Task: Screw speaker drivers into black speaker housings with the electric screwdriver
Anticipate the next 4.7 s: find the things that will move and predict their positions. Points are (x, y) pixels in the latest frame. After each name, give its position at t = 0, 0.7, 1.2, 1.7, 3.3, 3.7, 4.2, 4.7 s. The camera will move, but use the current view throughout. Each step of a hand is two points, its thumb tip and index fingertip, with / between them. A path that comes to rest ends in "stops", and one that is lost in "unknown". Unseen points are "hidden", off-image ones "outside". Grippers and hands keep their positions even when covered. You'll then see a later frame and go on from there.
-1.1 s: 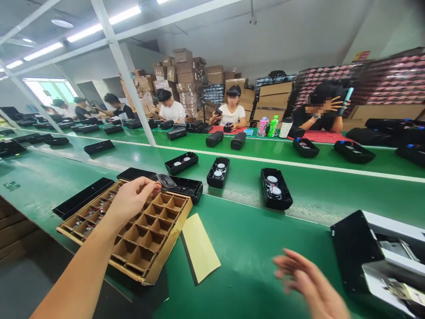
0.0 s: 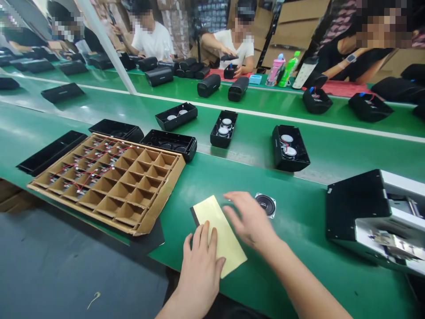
yellow backing sheet of foam strips: (219, 235) (223, 247) (227, 245) (235, 262) (190, 232) (203, 217) (198, 220) (189, 216)
thin black foam strip: hidden (213, 248) (214, 245) (225, 255) (177, 252) hidden hidden hidden
left hand: (215, 252)/(217, 229) (198, 222)/(198, 214) (206, 220)/(203, 217) (211, 225)/(210, 222) (180, 199)/(189, 192) (183, 199)/(183, 204) (153, 205)/(149, 207) (155, 203)/(152, 205)
right hand: (226, 206)/(224, 196) (203, 220)/(203, 205) (213, 216)/(211, 217) (206, 220)/(205, 217) (191, 226)/(184, 214) (191, 221)/(190, 210) (184, 216)/(181, 205) (175, 214)/(170, 203)

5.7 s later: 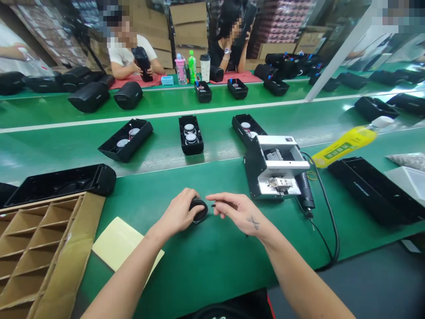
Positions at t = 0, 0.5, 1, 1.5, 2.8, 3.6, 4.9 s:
round black speaker driver with red wire: (198, 210) (187, 240) (193, 243) (195, 243) (193, 243) (188, 247) (192, 247)
thin black foam strip: (209, 203) (196, 221) (192, 226) (193, 226) (193, 229) (192, 229) (198, 231)
left hand: (200, 205)/(200, 203) (195, 229)/(196, 228) (198, 231)/(201, 239) (200, 232)/(201, 242) (189, 230)/(198, 232) (183, 231)/(193, 232) (187, 232)/(194, 234)
right hand: (215, 204)/(206, 203) (198, 217)/(192, 221) (194, 225)/(196, 228) (195, 225)/(196, 230) (200, 224)/(206, 229) (201, 225)/(207, 233) (203, 231)/(207, 239)

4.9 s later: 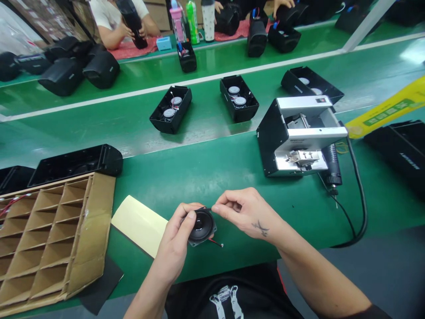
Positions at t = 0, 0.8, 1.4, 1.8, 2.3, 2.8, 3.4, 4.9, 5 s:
round black speaker driver with red wire: (201, 225) (201, 228) (201, 226) (198, 231) (197, 236) (201, 240) (206, 243) (206, 237) (206, 237)
thin black foam strip: (206, 209) (205, 212) (208, 210) (201, 215) (197, 216) (203, 219) (203, 221) (210, 219) (210, 219)
left hand: (195, 210)/(203, 211) (196, 212)/(201, 216) (194, 210)/(199, 213) (196, 216)/(205, 217) (192, 221)/(206, 218) (195, 226)/(209, 220) (201, 231)/(212, 225) (201, 222)/(210, 224) (201, 222)/(210, 225)
right hand: (211, 209)/(216, 217) (212, 210)/(217, 219) (205, 219)/(210, 213) (203, 221)/(205, 218) (203, 215)/(207, 218) (209, 211)/(216, 218) (208, 208)/(212, 217) (222, 212)/(224, 219) (222, 213)/(224, 219)

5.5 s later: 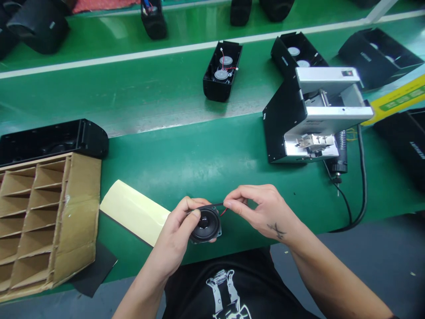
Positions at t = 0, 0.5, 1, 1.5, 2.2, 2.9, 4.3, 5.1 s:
round black speaker driver with red wire: (205, 223) (207, 222) (205, 223) (210, 233) (210, 231) (209, 225) (208, 239) (208, 241)
thin black foam strip: (211, 206) (212, 206) (216, 208) (215, 210) (214, 209) (212, 208) (211, 214) (208, 217)
left hand: (201, 208)/(207, 212) (202, 205)/(204, 213) (204, 210)/(215, 207) (203, 215)/(217, 219) (206, 212)/(215, 217) (206, 205)/(209, 214) (208, 223)/(207, 228) (200, 225)/(212, 218)

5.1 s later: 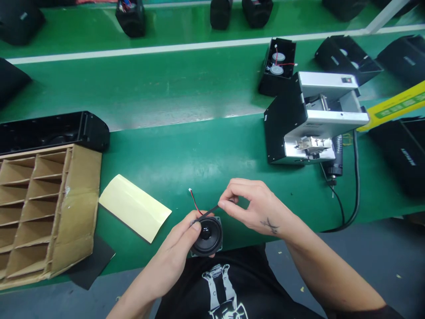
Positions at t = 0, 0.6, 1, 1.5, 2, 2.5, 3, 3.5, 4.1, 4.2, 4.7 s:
round black speaker driver with red wire: (207, 236) (208, 232) (210, 226) (211, 225) (211, 225) (211, 221) (215, 219) (211, 230) (214, 229) (216, 229) (218, 230)
thin black foam strip: (208, 213) (210, 210) (213, 207) (214, 207) (214, 208) (213, 205) (221, 204) (213, 209) (212, 211) (213, 211) (216, 212)
left hand: (200, 220)/(211, 214) (202, 215)/(211, 217) (204, 210)/(210, 211) (208, 209)/(209, 212) (210, 207)/(208, 209) (208, 202)/(207, 206) (162, 210)/(170, 186) (204, 221)/(214, 203) (213, 212)/(226, 214) (215, 212)/(224, 220) (216, 212)/(226, 221)
right hand: (221, 202)/(226, 209) (223, 205)/(218, 206) (223, 203)/(226, 204) (224, 203)/(228, 208) (222, 207)/(226, 212) (219, 209)/(222, 207) (219, 209)/(218, 208) (216, 214)/(214, 207) (220, 204)/(225, 209) (220, 204)/(225, 209) (224, 206)/(229, 214)

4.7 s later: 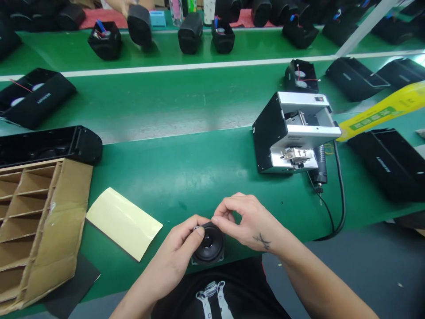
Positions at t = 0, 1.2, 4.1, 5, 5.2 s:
round black speaker driver with red wire: (209, 243) (215, 237) (178, 161) stops
round black speaker driver with red wire: hidden hidden outside (189, 204) (198, 198)
yellow backing sheet of foam strips: (124, 223) (124, 223) (124, 223) (130, 224) (149, 226)
left hand: (207, 224)/(218, 233) (213, 220)/(218, 229) outside (109, 221)/(105, 207) (136, 226)/(129, 212)

